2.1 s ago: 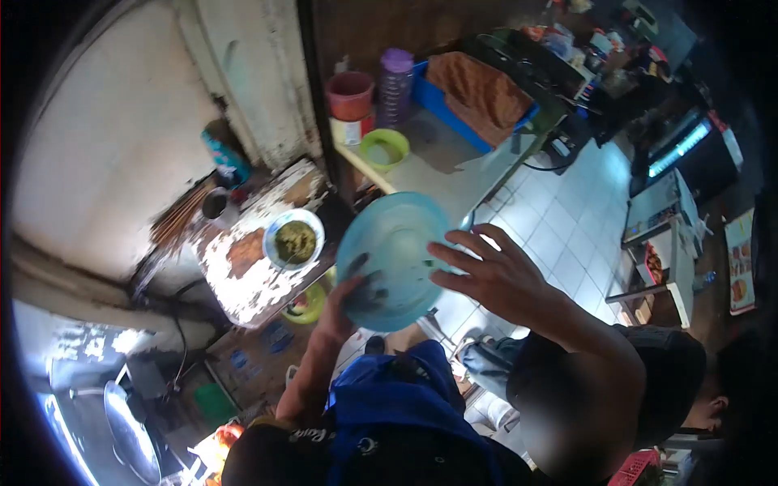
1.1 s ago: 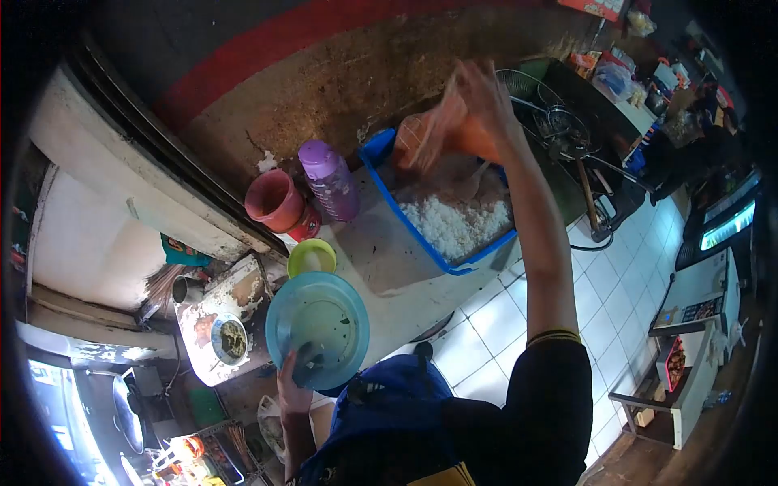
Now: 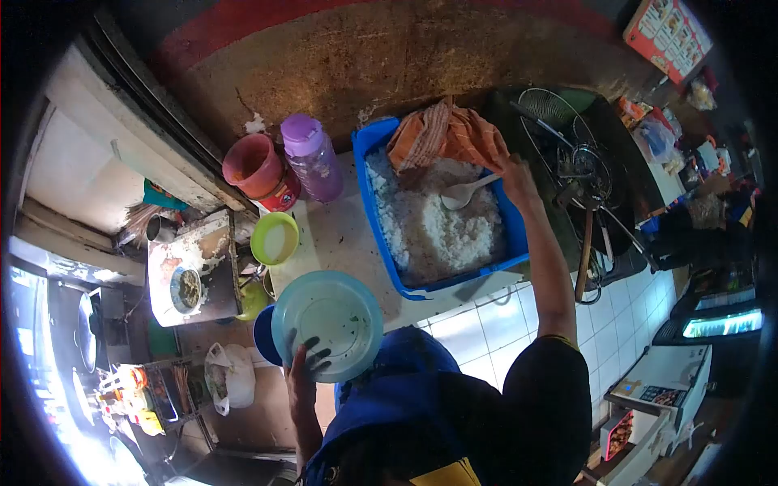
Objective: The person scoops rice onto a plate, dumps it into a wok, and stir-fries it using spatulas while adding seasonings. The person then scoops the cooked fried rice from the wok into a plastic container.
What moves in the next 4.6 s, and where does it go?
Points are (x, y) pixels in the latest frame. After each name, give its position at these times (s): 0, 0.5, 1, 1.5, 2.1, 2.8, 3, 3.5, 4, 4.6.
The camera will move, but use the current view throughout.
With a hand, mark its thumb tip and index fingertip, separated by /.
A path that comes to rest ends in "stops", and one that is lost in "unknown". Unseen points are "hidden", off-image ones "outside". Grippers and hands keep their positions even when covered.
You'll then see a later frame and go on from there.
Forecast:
translucent blue plastic plate: (327, 326) (338, 324) (340, 291) (373, 231) (367, 221) (382, 227) (351, 240) (376, 244) (380, 251) (370, 254)
white rice paddle: (466, 192) (466, 192) (490, 232) (466, 249) (479, 214) (497, 230) (465, 246) (458, 208) stops
left hand: (301, 348)/(300, 335) (314, 351)/(308, 332) (322, 328)/(319, 305) (353, 271)/(354, 254) (347, 254)/(336, 242) (374, 266)/(353, 246) (320, 279)/(321, 261) (337, 280)/(332, 267) (343, 285)/(339, 266) (335, 285)/(333, 271)
right hand: (506, 170)/(498, 157) (481, 197)/(476, 189) (498, 231)/(501, 226) (472, 247)/(474, 245) (479, 223)/(484, 227) (510, 230)/(508, 226) (474, 246)/(474, 244) (474, 221)/(471, 208) (479, 210)/(473, 201) (480, 220)/(474, 205)

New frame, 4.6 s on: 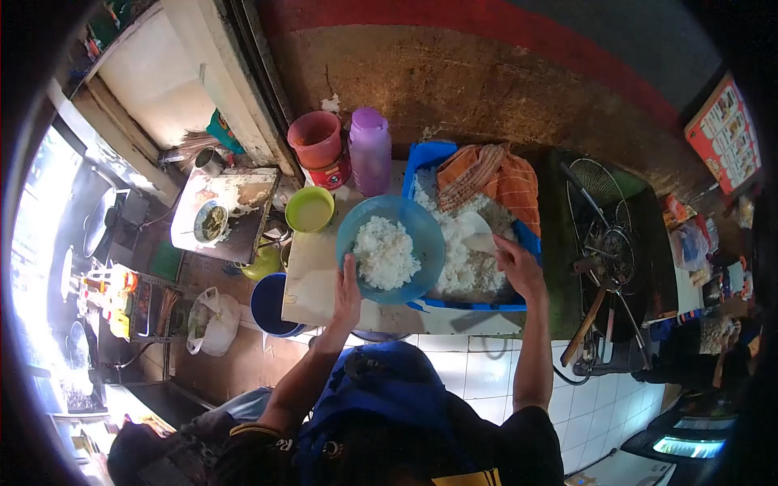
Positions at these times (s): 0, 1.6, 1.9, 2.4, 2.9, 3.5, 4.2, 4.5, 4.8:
translucent blue plastic plate: (390, 249) (367, 273) (301, 285) (199, 297) (128, 308) (107, 300) (99, 259) (100, 268) (87, 269)
white rice paddle: (483, 237) (472, 233) (463, 256) hidden hidden hidden hidden hidden hidden
left hand: (349, 262)/(351, 252) (324, 293)/(327, 278) (261, 305)/(277, 293) (180, 327)/(189, 315) (132, 340)/(138, 330) (111, 328)/(113, 325) (91, 281)/(94, 274) (84, 316)/(89, 311) (113, 363)/(117, 363)
right hand: (498, 255)/(497, 241) (492, 263)/(487, 242) (479, 269)/(476, 253) (322, 246)/(321, 230) (237, 273)/(233, 260) (192, 264)/(192, 261) (108, 241)/(116, 244) (104, 256)/(109, 255) (87, 261)/(93, 260)

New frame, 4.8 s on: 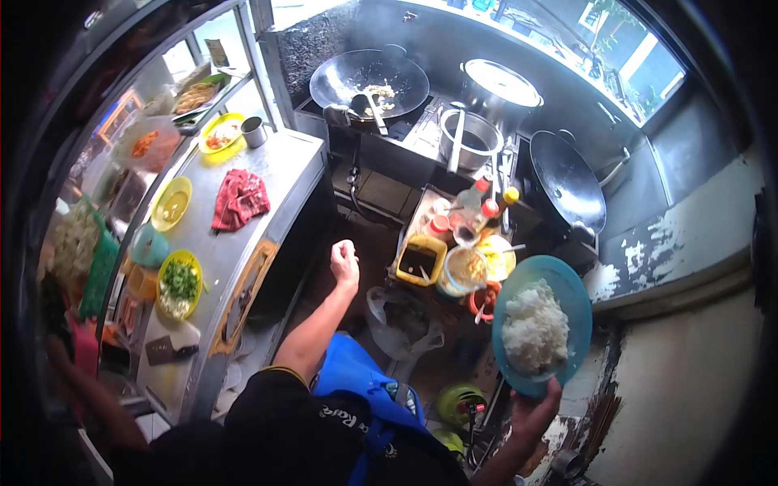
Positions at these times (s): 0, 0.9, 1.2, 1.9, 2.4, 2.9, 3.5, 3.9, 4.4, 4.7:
translucent blue plastic plate: (542, 324) (439, 54) (405, 30) (553, 258) (441, 482) outside outside outside stops
left hand: (351, 239)/(352, 243) (350, 176)/(349, 176) (349, 176)/(349, 175) (349, 201)/(347, 201) (428, 448)/(431, 450) outside outside outside stops
right hand: (557, 377)/(550, 363) (448, 71)/(460, 63) (419, 42)/(426, 21) (534, 306)/(547, 310) outside outside outside outside outside outside

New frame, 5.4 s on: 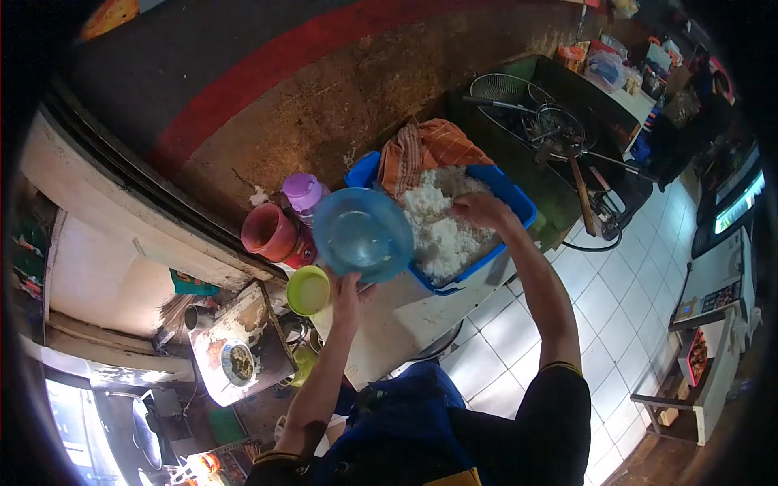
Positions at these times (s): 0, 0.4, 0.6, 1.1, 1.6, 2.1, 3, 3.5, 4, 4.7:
translucent blue plastic plate: (363, 234) (401, 229) (368, 243) (343, 255) (396, 241) (378, 249) (388, 249) (361, 269) (350, 282) (366, 267)
white rice paddle: (445, 211) (434, 179) (455, 228) (439, 240) (412, 208) (450, 203) (420, 203) (436, 237) (440, 233) (415, 230)
left hand: (355, 272)/(342, 257) (384, 264)/(380, 249) (351, 285)/(353, 274) (331, 295)/(331, 282) (369, 279)/(370, 267) (361, 289)/(359, 275) (369, 286)/(366, 273) (345, 312)/(342, 294) (336, 325)/(332, 308) (352, 307)/(347, 292)
right hand: (450, 214)/(456, 217) (463, 197)/(453, 185) (467, 228)/(463, 223) (448, 240)/(441, 232) (440, 213)/(429, 200) (469, 212)/(463, 202) (444, 220)/(434, 205) (452, 236)/(446, 229) (456, 231)/(453, 228) (438, 233)/(430, 224)

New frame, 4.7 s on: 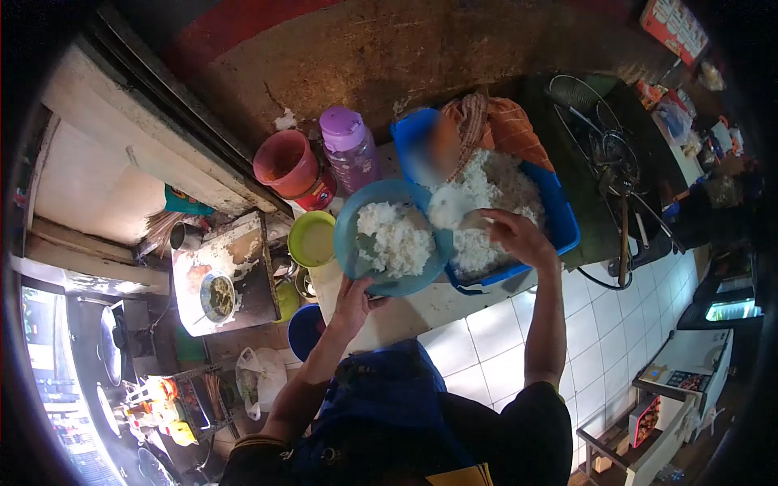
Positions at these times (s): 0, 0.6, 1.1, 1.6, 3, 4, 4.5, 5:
translucent blue plastic plate: (393, 238) (346, 276) (357, 311) (374, 293) (374, 293) (374, 293) (370, 299) (203, 380)
orange checked cloth: (490, 130) (490, 130) (479, 132) (482, 126) (512, 113) (467, 184) (413, 204) hidden
white rice paddle: (457, 213) (471, 234) (471, 234) (471, 234) (471, 234) hidden hidden hidden
left hand: (367, 281)/(364, 259) (319, 326)/(322, 303) (332, 347)/(327, 324) (337, 330)/(337, 332) (471, 72)/(489, 65) (363, 265)/(365, 251) (352, 325)/(350, 313) (212, 406)/(212, 393)
right hand: (488, 231)/(480, 217) (486, 182)/(488, 183) (480, 102)/(480, 96) (487, 99)/(487, 83) (571, 109)/(572, 95) (490, 277)/(485, 268) (367, 306)/(362, 300) (280, 333)/(282, 329)

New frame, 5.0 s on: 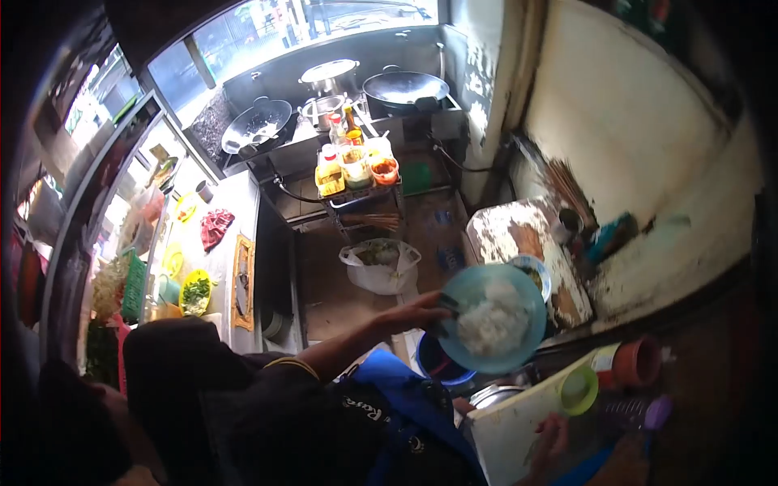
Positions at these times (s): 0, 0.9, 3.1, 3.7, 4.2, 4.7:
translucent blue plastic plate: (491, 318) (216, 166) hidden hidden hidden hidden
long metal wok spatula: hidden (233, 120) (253, 133) (239, 109) (243, 115) (230, 110)
left hand: (448, 313)/(456, 305) (218, 192)/(211, 194) (186, 294)/(182, 297) (200, 153)/(200, 156) (239, 143)/(249, 151) (248, 147)/(253, 151)
right hand: (553, 423)/(550, 417) (320, 206)/(315, 203) (280, 145)/(283, 143) (257, 101)/(257, 102) (274, 124)/(273, 120) (258, 114)/(260, 113)

